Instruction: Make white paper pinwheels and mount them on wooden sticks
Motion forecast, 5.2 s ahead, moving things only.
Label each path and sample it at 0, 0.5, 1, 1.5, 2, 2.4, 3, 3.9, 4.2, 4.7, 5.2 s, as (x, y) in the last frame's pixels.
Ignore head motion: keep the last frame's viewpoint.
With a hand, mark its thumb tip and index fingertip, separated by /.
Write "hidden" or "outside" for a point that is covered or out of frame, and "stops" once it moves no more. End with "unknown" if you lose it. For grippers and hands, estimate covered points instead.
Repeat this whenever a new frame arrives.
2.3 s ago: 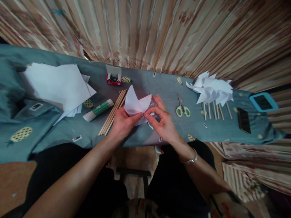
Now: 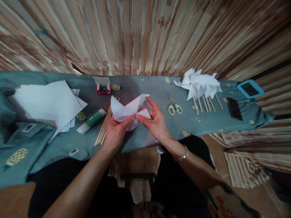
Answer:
left hand: (137, 117)/(132, 112) (133, 116)/(129, 111) (137, 118)/(133, 113) (136, 118)/(133, 114) (137, 119)/(132, 114) (137, 119)/(132, 115) (137, 119)/(132, 113) (136, 117)/(131, 113) (138, 120)/(134, 115) (138, 120)/(134, 117) (133, 116)/(133, 118)
right hand: (135, 116)/(145, 97) (132, 114)/(143, 94) (135, 117)/(145, 99) (135, 118)/(144, 99) (134, 117)/(142, 100) (134, 118)/(141, 101) (135, 117)/(142, 101) (140, 112)/(140, 109) (137, 121)/(138, 117) stops

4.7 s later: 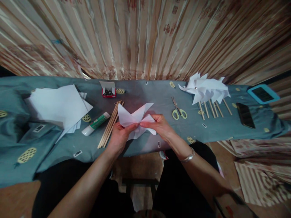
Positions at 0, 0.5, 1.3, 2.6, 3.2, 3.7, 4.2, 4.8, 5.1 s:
white paper pinwheel: (137, 121) (136, 121) (144, 128) (153, 134) (154, 136) (156, 143) (154, 139) (153, 131) (155, 135)
left hand: (141, 125)/(137, 121) (136, 120)/(136, 122) (118, 116)/(117, 115) (137, 131)/(138, 128) (138, 133)/(139, 130) (133, 134)/(139, 131) stops
right hand: (140, 125)/(141, 122) (140, 124)/(142, 121) (148, 132)/(148, 131) (160, 130)/(153, 127) (164, 130)/(155, 126) (164, 137)/(155, 126) (164, 133)/(155, 127) (162, 127)/(156, 127) (165, 129)/(157, 127)

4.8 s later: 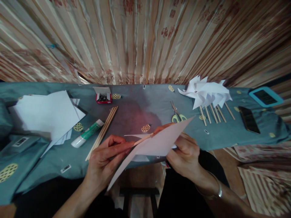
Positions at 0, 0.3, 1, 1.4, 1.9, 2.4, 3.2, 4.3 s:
white paper pinwheel: (150, 145) (152, 150) (154, 157) (153, 158) (152, 161) (148, 159) (157, 160) (150, 143)
wooden stick: (140, 141) (140, 141) (139, 142) (139, 143) (135, 139) (137, 140) (141, 143) (138, 143)
left hand: (127, 149)/(134, 144) (127, 149)/(132, 144) (128, 149)/(137, 147) (127, 149)/(137, 145) (124, 146)/(132, 142) (129, 148)/(136, 144) (132, 151)/(139, 149) (127, 157)/(138, 147)
right hand: (160, 141)/(154, 141) (164, 143)/(155, 142) (172, 146)/(155, 144) (168, 146)/(155, 145) (161, 152)/(152, 146) (156, 150)/(149, 149) (169, 152)/(153, 145) (156, 141)/(154, 142)

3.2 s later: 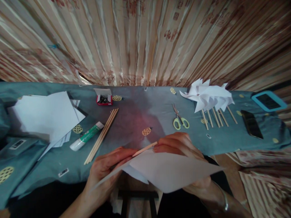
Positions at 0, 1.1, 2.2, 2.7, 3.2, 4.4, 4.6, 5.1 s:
white paper pinwheel: (159, 169) (152, 149) (141, 155) (142, 155) (142, 153) (147, 129) (141, 135) (138, 133)
wooden stick: (142, 150) (139, 150) outside outside outside (124, 143) hidden hidden
left hand: (132, 158)/(140, 155) (127, 164)/(139, 152) (149, 184)/(146, 174) (148, 174)/(147, 170) (147, 190)/(142, 175) (130, 129)/(126, 113) (142, 139)/(138, 124) (141, 136)/(136, 131)
right hand: (172, 162)/(155, 153) (158, 147)/(156, 149) (146, 150)/(145, 146) (146, 149)/(148, 147) (147, 148)/(149, 147) (155, 133)/(153, 128) (149, 140)/(147, 133) (149, 131)/(152, 113)

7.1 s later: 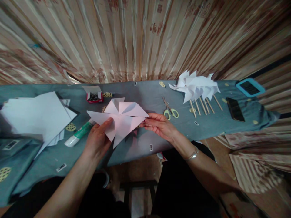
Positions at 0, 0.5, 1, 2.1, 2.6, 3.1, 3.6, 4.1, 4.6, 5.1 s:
white paper pinwheel: (120, 117) (119, 117) (119, 118) (125, 124) (129, 129) (129, 131) (130, 131) (130, 129) (127, 127) (130, 128)
left hand: (114, 119)/(113, 116) (114, 119)/(112, 116) (114, 118)/(112, 117) (119, 123)/(119, 120) (128, 127)/(127, 126) (130, 129)/(129, 128) (131, 130)/(130, 128) (135, 134)/(131, 129) (133, 131)/(129, 127) (135, 133)/(129, 129)
right hand: (145, 121)/(144, 118) (144, 123)/(144, 119) (143, 128)/(143, 124) (150, 131)/(142, 124) (143, 132)/(139, 132) (139, 131)/(138, 133) (138, 132)/(138, 131) (137, 132)/(137, 117) (135, 131)/(135, 111) (134, 134)/(133, 129)

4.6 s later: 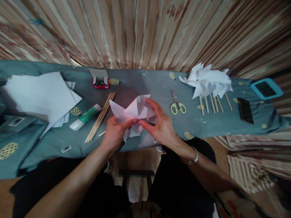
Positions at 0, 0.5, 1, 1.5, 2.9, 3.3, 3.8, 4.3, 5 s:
white paper pinwheel: (134, 116) (136, 117) (135, 115) (139, 112) (141, 115) (141, 115) (141, 115) (142, 115) (143, 112)
left hand: (140, 120)/(135, 116) (141, 122)/(135, 118) (141, 118)/(136, 112) (124, 114)/(125, 102) (144, 120)/(137, 122) (144, 119)/(137, 121) (144, 118)/(137, 122) (143, 118)/(137, 121) (153, 123)/(146, 116)
right hand: (141, 121)/(144, 100) (140, 123)/(139, 118) (140, 117)/(140, 116) (143, 114)/(146, 114) (145, 120)/(144, 119) (145, 120)/(144, 120) (145, 120)/(144, 120) (144, 121)/(143, 119) (149, 118)/(152, 117)

